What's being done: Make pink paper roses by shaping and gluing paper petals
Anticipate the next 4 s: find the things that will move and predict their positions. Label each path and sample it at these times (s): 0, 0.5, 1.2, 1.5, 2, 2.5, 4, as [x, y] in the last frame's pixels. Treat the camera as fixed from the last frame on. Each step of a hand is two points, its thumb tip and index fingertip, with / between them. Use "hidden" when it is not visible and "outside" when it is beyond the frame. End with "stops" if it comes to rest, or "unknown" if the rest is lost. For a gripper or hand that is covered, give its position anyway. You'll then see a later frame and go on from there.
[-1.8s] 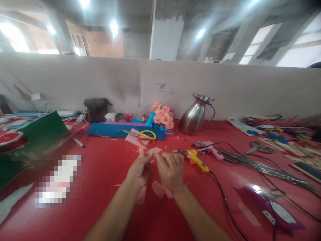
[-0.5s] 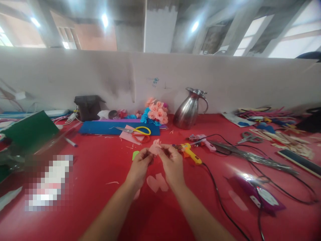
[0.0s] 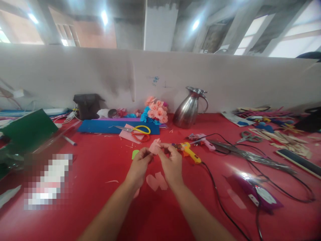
pink paper rose on a stem: [156, 143] [157, 143] [156, 144] [153, 142] [150, 139] [150, 142] [157, 148]
left hand: [154, 155]/[154, 154] [155, 151]/[154, 154] [156, 151]/[153, 157] [155, 150]/[154, 155] [151, 148]/[154, 153] [149, 149]/[151, 151] [155, 153]/[157, 148]
right hand: [158, 147]/[158, 147] [158, 147]/[158, 147] [158, 147]/[158, 147] [166, 145]/[163, 145] [161, 151]/[162, 150] [153, 161]/[152, 159] [156, 152]/[154, 149]

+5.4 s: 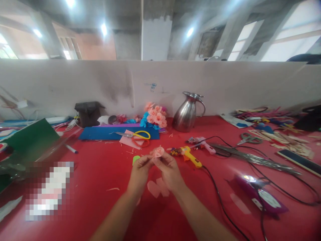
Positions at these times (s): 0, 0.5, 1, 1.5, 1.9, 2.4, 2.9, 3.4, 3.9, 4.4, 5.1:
left hand: [157, 159]/[158, 157] [157, 160]/[159, 158] [155, 158]/[157, 159] [149, 154]/[149, 158] [151, 155]/[153, 156] [149, 153]/[150, 155] [150, 154]/[151, 156] stops
right hand: [154, 159]/[153, 156] [155, 158]/[153, 158] [155, 157]/[155, 155] [153, 157]/[151, 156] [153, 157]/[151, 155] [161, 152]/[160, 157] [160, 153]/[159, 158] [161, 153]/[160, 154] [159, 154]/[158, 153] stops

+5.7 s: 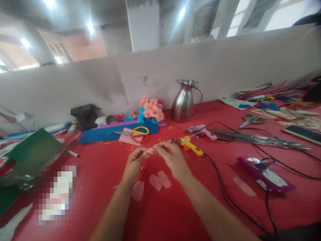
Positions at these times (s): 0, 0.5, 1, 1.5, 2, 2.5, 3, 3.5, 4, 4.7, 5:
pink paper rose on a stem: [150, 151] [153, 155] [152, 154] [152, 155] [152, 157] [151, 158] [151, 153] [148, 151] stops
left hand: [147, 152]/[148, 151] [149, 155]/[150, 155] [148, 153]/[148, 154] [148, 152]/[148, 156] [149, 155]/[149, 159] [149, 156]/[149, 160] [146, 153]/[147, 154] [147, 152]/[148, 150] stops
right hand: [155, 147]/[154, 150] [160, 146]/[159, 151] [155, 152]/[156, 156] [157, 150]/[157, 155] [157, 153]/[154, 156] [155, 156]/[151, 158] [160, 151]/[159, 150] [152, 156]/[152, 152] [153, 157]/[150, 155] [151, 161]/[148, 159] [151, 159]/[150, 156]

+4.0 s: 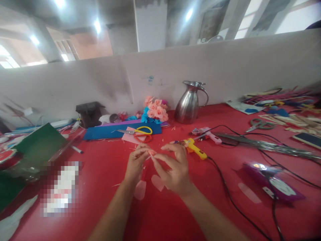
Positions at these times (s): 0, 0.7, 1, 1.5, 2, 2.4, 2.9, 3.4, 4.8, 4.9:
pink paper rose on a stem: [152, 153] [152, 153] [152, 153] [151, 155] [152, 154] [152, 153] [150, 145] [139, 140] [142, 149] [141, 149]
pink paper petal: [157, 183] [157, 183] [157, 183] [157, 183] [157, 183] [157, 183] [157, 183] [157, 183] [155, 160] [155, 159]
left hand: [151, 152]/[152, 152] [150, 152]/[152, 152] [151, 153]/[152, 151] [151, 153]/[152, 152] [151, 152]/[152, 153] [150, 152]/[152, 152] [146, 148]/[148, 154] [139, 145]/[138, 150] [154, 156]/[152, 158] [154, 156]/[151, 158]
right hand: [157, 158]/[155, 155] [156, 162]/[152, 160] [156, 159]/[154, 156] [155, 160]/[153, 159] [156, 160]/[159, 158] [157, 159]/[156, 156] [163, 150]/[161, 149] [160, 158]/[158, 158] [154, 155]/[155, 153] [155, 154]/[155, 151]

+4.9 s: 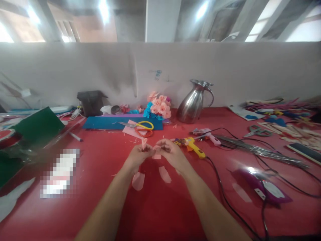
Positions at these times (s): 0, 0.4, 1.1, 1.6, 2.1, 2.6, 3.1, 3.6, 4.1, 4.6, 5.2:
pink paper rose on a stem: [144, 142] [140, 140] [142, 140] [145, 143] [139, 140] [141, 142] [139, 141] [138, 141] stops
pink paper petal: [157, 153] [155, 148] [155, 150] [155, 150] [149, 165] [157, 151] [156, 150] [154, 148] [157, 146] [156, 146] [153, 146]
creased pink paper petal: hidden hidden hidden hidden hidden [149, 153] [148, 151] [146, 149] [146, 147] [152, 174] [152, 174]
left hand: [157, 150]/[153, 152] [155, 147]/[150, 148] [154, 149]/[151, 149] [158, 148]/[156, 151] [149, 143]/[148, 146] [154, 149]/[150, 152] [153, 147]/[148, 151] [151, 146]/[147, 150] [144, 150]/[145, 149] [152, 150]/[153, 149] [153, 147]/[150, 150]
right hand: [157, 148]/[157, 145] [159, 146]/[158, 146] [158, 147]/[157, 149] [158, 149]/[156, 152] [155, 163]/[154, 165] [162, 147]/[161, 150] [156, 148]/[156, 150] [158, 144]/[158, 149] [160, 142]/[161, 147] [160, 142]/[160, 147] [159, 145]/[157, 148]

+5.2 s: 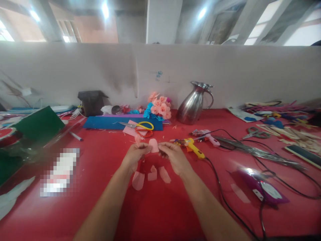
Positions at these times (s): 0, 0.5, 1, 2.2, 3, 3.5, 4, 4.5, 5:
right hand: [159, 145]/[158, 149] [158, 147]/[157, 148] [159, 146]/[158, 148] [158, 148]/[154, 147] [159, 146]/[159, 147] [161, 144]/[160, 145] [161, 143]/[160, 145] [161, 144]/[160, 145] [155, 149]/[152, 145]

